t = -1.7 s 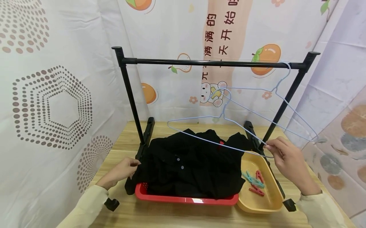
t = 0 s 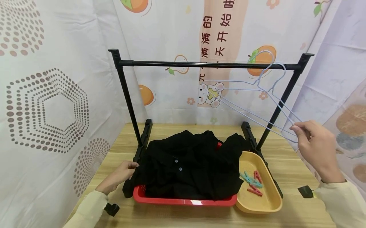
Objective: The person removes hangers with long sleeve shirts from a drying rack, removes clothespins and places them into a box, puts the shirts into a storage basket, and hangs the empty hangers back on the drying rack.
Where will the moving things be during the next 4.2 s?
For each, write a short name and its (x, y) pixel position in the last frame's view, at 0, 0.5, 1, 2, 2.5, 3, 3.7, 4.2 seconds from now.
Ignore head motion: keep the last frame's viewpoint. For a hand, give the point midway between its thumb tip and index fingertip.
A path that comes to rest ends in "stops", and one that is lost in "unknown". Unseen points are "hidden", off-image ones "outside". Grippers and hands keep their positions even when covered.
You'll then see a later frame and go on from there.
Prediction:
black long-sleeve shirt: (191, 167) (191, 166) (191, 166) (191, 166) (190, 165) (187, 163) (184, 163) (184, 165)
left hand: (135, 174) (135, 173) (135, 172) (134, 171) (135, 164) (159, 157) (157, 179) (141, 151)
right hand: (296, 127) (294, 130) (290, 132) (245, 173) (239, 179) (218, 158) (209, 182) (227, 144)

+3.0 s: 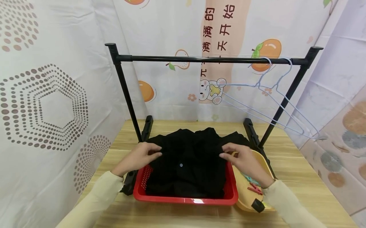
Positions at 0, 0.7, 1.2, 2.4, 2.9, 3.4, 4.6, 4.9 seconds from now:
left hand: (159, 155) (157, 177) (142, 149) (163, 155) (158, 168) (157, 147) (154, 126) (157, 140)
right hand: (220, 157) (210, 181) (229, 142) (203, 152) (204, 174) (214, 142) (214, 125) (205, 135)

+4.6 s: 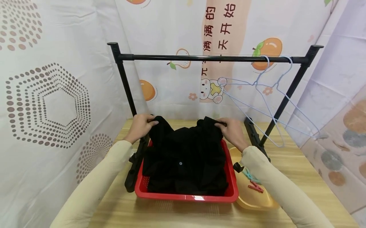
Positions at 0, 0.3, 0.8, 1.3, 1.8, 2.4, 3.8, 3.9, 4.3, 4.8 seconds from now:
black long-sleeve shirt: (185, 158) (185, 160) (188, 162) (186, 163) (186, 164) (186, 162) (187, 168) (187, 168) (190, 169) (190, 170)
left hand: (155, 125) (159, 138) (163, 173) (164, 138) (166, 139) (165, 134) (160, 173) (163, 168) (170, 176) (167, 178)
right hand: (214, 124) (206, 133) (200, 180) (209, 142) (217, 140) (216, 134) (211, 188) (211, 185) (204, 157) (210, 168)

